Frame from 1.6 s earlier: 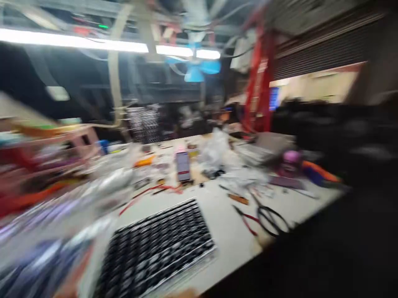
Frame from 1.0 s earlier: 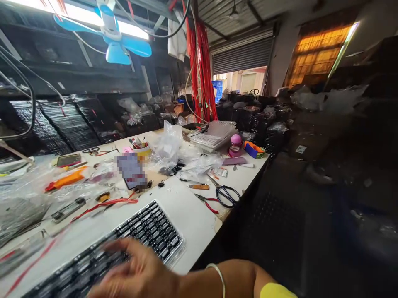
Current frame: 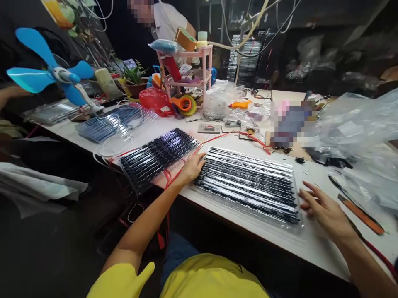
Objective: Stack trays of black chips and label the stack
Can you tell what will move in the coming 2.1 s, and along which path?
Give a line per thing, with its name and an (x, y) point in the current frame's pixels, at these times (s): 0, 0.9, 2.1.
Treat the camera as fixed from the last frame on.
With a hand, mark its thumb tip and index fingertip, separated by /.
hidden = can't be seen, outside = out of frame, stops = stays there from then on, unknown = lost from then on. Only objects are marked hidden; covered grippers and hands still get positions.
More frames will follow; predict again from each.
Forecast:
tray of black chips: (248, 187) (248, 187) (258, 188)
right hand: (301, 188)/(302, 181) (259, 181)/(261, 165) (343, 208)/(322, 207)

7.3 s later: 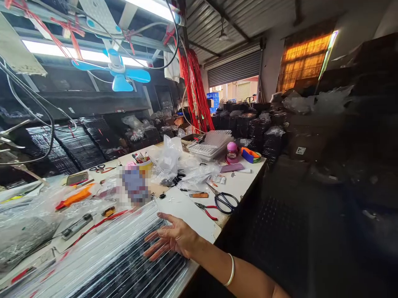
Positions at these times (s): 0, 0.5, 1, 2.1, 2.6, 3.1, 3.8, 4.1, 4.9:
tray of black chips: (134, 272) (134, 272) (134, 272) (134, 272) (134, 272) (134, 272) (134, 272) (134, 272) outside
clear ribbed plastic tray lid: (106, 261) (107, 268) (130, 255) (115, 230) (52, 234) (126, 287) (122, 294) (122, 294) outside
right hand: (161, 234)/(155, 217) (178, 230)/(171, 212) (188, 214)/(187, 203) (170, 204)/(167, 187) (162, 212)/(156, 204) (180, 252)/(177, 230) (148, 290)/(141, 260) (134, 293)/(130, 261) (200, 251)/(181, 250)

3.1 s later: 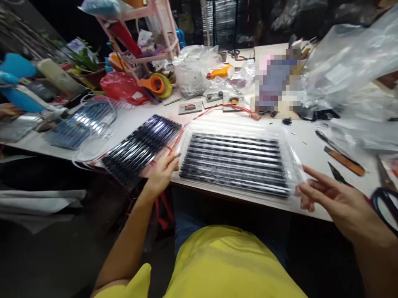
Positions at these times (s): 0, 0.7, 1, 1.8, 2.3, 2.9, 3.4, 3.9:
tray of black chips: (235, 164) (235, 164) (235, 164) (239, 194) (243, 184) (230, 166) stops
clear ribbed plastic tray lid: (238, 159) (231, 159) (231, 159) (238, 192) (242, 181) hidden hidden hidden
left hand: (180, 159)/(183, 154) (211, 159)/(206, 142) (211, 158)/(205, 141) (176, 182)/(190, 170) (175, 161)/(184, 152) (189, 143)/(185, 146) (226, 168)/(222, 139) (221, 160)/(222, 143)
right hand: (301, 188)/(299, 164) (247, 175)/(247, 152) (238, 167)/(239, 145) (308, 204)/(289, 182) (328, 192)/(312, 175) (269, 153)/(276, 161) (231, 167)/(232, 143) (226, 174)/(230, 147)

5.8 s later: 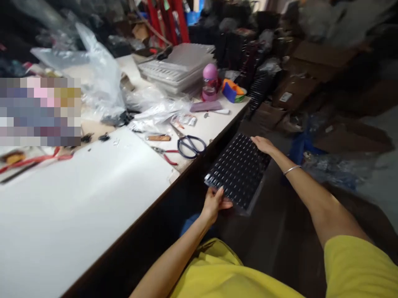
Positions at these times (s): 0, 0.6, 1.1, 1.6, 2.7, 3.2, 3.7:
tray of black chips: hidden hidden hidden hidden outside (103, 244) (101, 229)
clear ribbed plastic tray lid: hidden hidden hidden hidden outside (113, 232) (65, 250)
left hand: (226, 185)/(220, 190) (231, 187)/(226, 191) outside unknown

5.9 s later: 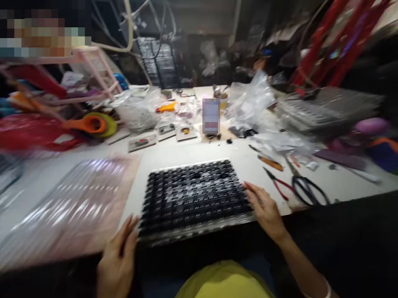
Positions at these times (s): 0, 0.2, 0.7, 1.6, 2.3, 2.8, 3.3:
tray of black chips: (193, 197) (194, 204) (197, 219) (202, 212) (202, 212) (202, 212) (204, 217)
right hand: (248, 194)/(243, 185) (249, 203)/(244, 190) (228, 200)/(221, 188) (185, 218)/(185, 191) (190, 222)/(190, 195) (194, 217)/(189, 194) (252, 191)/(241, 180)

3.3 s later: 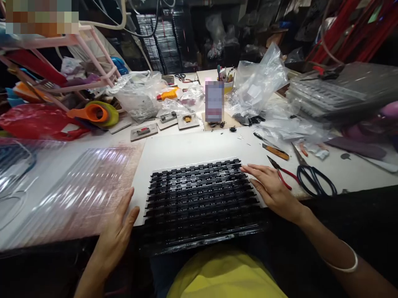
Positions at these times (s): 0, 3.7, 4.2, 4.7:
tray of black chips: (202, 204) (201, 190) (195, 187) (194, 188)
left hand: (137, 207)/(134, 188) (142, 199)/(142, 182) (142, 203)/(140, 184) unknown

